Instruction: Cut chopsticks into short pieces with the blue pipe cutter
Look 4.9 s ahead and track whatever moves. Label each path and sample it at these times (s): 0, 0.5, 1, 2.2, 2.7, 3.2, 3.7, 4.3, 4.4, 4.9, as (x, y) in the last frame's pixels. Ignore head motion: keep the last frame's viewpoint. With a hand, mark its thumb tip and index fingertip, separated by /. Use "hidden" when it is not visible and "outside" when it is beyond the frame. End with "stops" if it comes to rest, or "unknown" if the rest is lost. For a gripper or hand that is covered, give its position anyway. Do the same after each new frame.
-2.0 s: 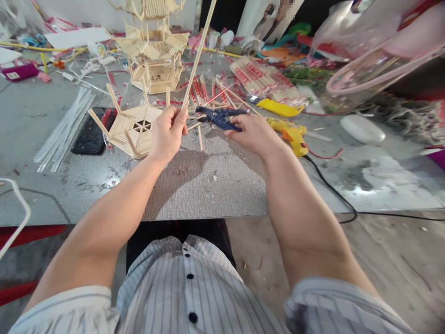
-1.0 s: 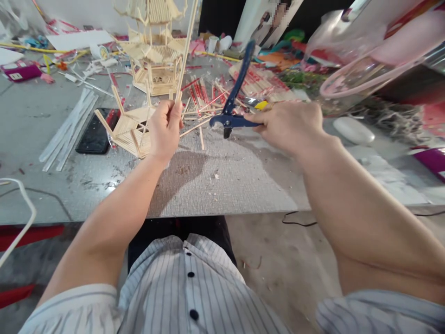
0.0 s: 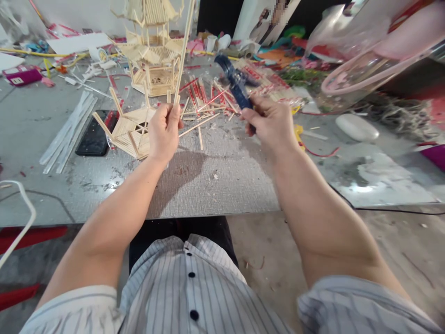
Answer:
blue pipe cutter: (236, 85) (227, 83) (232, 81) (228, 96) (239, 89) (246, 90) (241, 90) stops
pair of wooden chopsticks: (184, 51) (202, 58) (211, 72) (212, 118) (215, 122) (219, 117) (216, 121) (218, 116) (218, 116) (217, 110)
left hand: (178, 105)/(181, 118) (190, 112)/(190, 121) (199, 119)/(197, 132) (209, 135)/(207, 146) (213, 146)/(208, 151) (211, 138)/(209, 146) (210, 139)/(213, 147) (213, 139)/(209, 148) (213, 140)/(211, 148) (210, 133)/(208, 141)
right hand: (241, 110)/(239, 104) (228, 115)/(234, 115) (213, 126)/(210, 120) (203, 136)/(212, 132) (208, 130)/(215, 129) (212, 126)/(218, 126) (207, 130)/(216, 129) (208, 130)/(215, 128) (207, 129)/(215, 129) (211, 127)/(217, 126)

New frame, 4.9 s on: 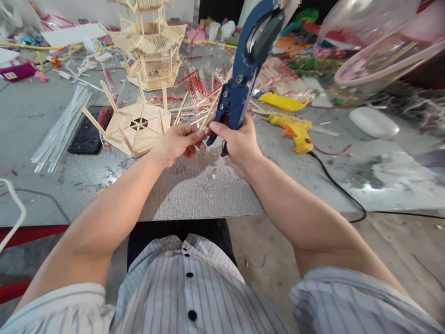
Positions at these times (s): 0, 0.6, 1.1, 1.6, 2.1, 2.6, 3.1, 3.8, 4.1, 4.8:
blue pipe cutter: (241, 78) (213, 106) (207, 117) (207, 119) (206, 120) (208, 118) (207, 118) (216, 140) (213, 146) (212, 146)
pair of wooden chopsticks: (213, 105) (193, 53) (219, 60) (220, 63) (216, 62) (215, 61) (212, 63) hidden hidden hidden
left hand: (206, 130)/(204, 138) (184, 111)/(189, 119) (187, 118)/(189, 129) (187, 118)/(188, 131) (187, 116)/(187, 131) (188, 115)/(188, 130) (187, 117)/(187, 131) (192, 131)/(190, 144) (190, 138)/(187, 147) (188, 138)/(188, 145)
right hand: (207, 124)/(214, 122) (221, 132)/(219, 102) (222, 138)/(211, 112) (222, 139)/(209, 120) (221, 141)/(207, 123) (223, 141)/(209, 126) (223, 141)/(212, 131) (206, 146)/(226, 160) (208, 130)/(219, 159) (210, 128)/(220, 159)

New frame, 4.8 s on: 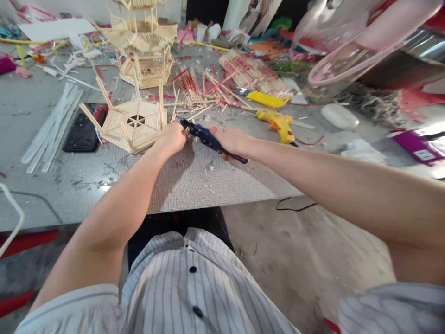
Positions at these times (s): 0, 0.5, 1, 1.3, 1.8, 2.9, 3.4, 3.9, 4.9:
blue pipe cutter: (210, 139) (230, 79) (204, 94) (210, 91) (208, 91) (243, 65) (238, 71) (246, 71) (248, 72)
pair of wooden chopsticks: hidden (197, 109) (197, 109) (197, 109) (208, 108) (233, 88) (228, 91) (242, 74) (246, 66)
left hand: (187, 132)/(186, 140) (185, 132)/(182, 135) (210, 153)/(207, 158) (174, 136)/(179, 132) (177, 137)/(182, 131) (191, 135)/(185, 137) (186, 137)/(181, 138) (197, 127)/(194, 132) (201, 129)/(201, 133)
right hand: (207, 122)/(218, 151) (223, 90)/(217, 109) (212, 116)/(213, 110) (214, 116)/(215, 107) (214, 115)/(214, 106) (213, 103)/(214, 100) (211, 107)/(212, 108) (212, 103)/(216, 106) (211, 101)/(215, 107)

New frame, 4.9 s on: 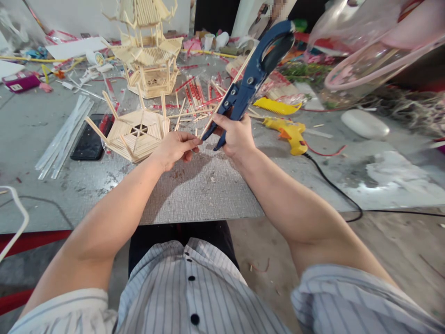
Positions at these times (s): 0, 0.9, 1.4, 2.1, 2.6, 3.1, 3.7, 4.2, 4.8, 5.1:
blue pipe cutter: (249, 83) (237, 127) (231, 148) (223, 154) (221, 157) (229, 160) (216, 159) (214, 159) stops
pair of wooden chopsticks: (227, 91) (201, 87) (200, 107) (205, 127) (204, 131) (211, 133) (202, 132) (202, 132) (204, 130) (205, 128)
left hand: (200, 141)/(200, 145) (187, 133)/(186, 139) (191, 137)/(187, 144) (194, 148)/(188, 154) (194, 150)/(189, 155) (199, 152)/(195, 157) (189, 151)/(187, 156) (188, 151)/(184, 156) (186, 146)/(183, 151) (185, 146)/(182, 149)

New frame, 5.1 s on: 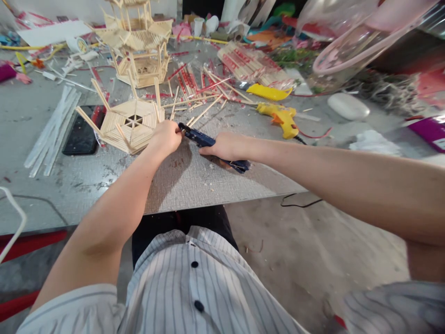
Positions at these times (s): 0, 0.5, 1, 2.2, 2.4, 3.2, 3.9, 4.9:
blue pipe cutter: (209, 145) (207, 144) (210, 142) (205, 64) (181, 76) (179, 86) (197, 97) (190, 105)
pair of wooden chopsticks: (206, 110) (203, 103) (186, 98) (186, 98) (186, 98) (174, 100) (207, 109) (208, 111)
left hand: (182, 135)/(179, 138) (181, 133)/(179, 138) (182, 136)/(179, 141) (204, 154)/(200, 156) (189, 140)/(186, 140) (181, 136)/(180, 137) (180, 134)/(178, 131) (192, 127)/(196, 129)
right hand: (198, 152)/(217, 163) (197, 152)/(214, 158) (200, 147)/(213, 155) (203, 101)/(205, 99) (194, 100)/(194, 92) (191, 102)/(190, 96) (211, 111)/(210, 98) (207, 112)/(205, 101)

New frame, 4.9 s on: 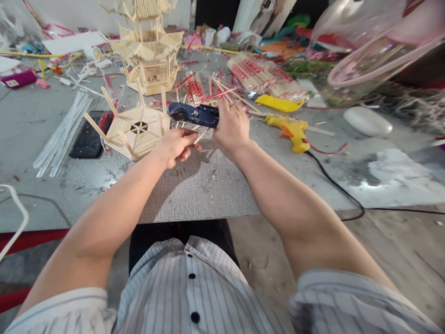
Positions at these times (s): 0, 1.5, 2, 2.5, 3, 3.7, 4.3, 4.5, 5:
blue pipe cutter: (196, 114) (238, 75) (238, 76) (238, 78) (232, 88) (233, 157) (231, 156) (230, 157) (225, 159)
pair of wooden chopsticks: (207, 131) (217, 87) (214, 93) (215, 95) (196, 101) (200, 116) (203, 119) (206, 121) (205, 126)
left hand: (196, 136)/(200, 138) (201, 139)/(200, 142) (202, 140)/(201, 143) (203, 140)/(200, 144) (188, 137)/(189, 142) (192, 145)/(189, 150) (197, 146)/(191, 150) stops
right hand: (213, 122)/(211, 111) (201, 109)/(206, 109) (202, 109)/(205, 110) (203, 112)/(206, 111) (217, 113)/(221, 113) (224, 168)/(233, 170) (224, 169)/(231, 172) (219, 170)/(229, 171) (218, 170)/(225, 170)

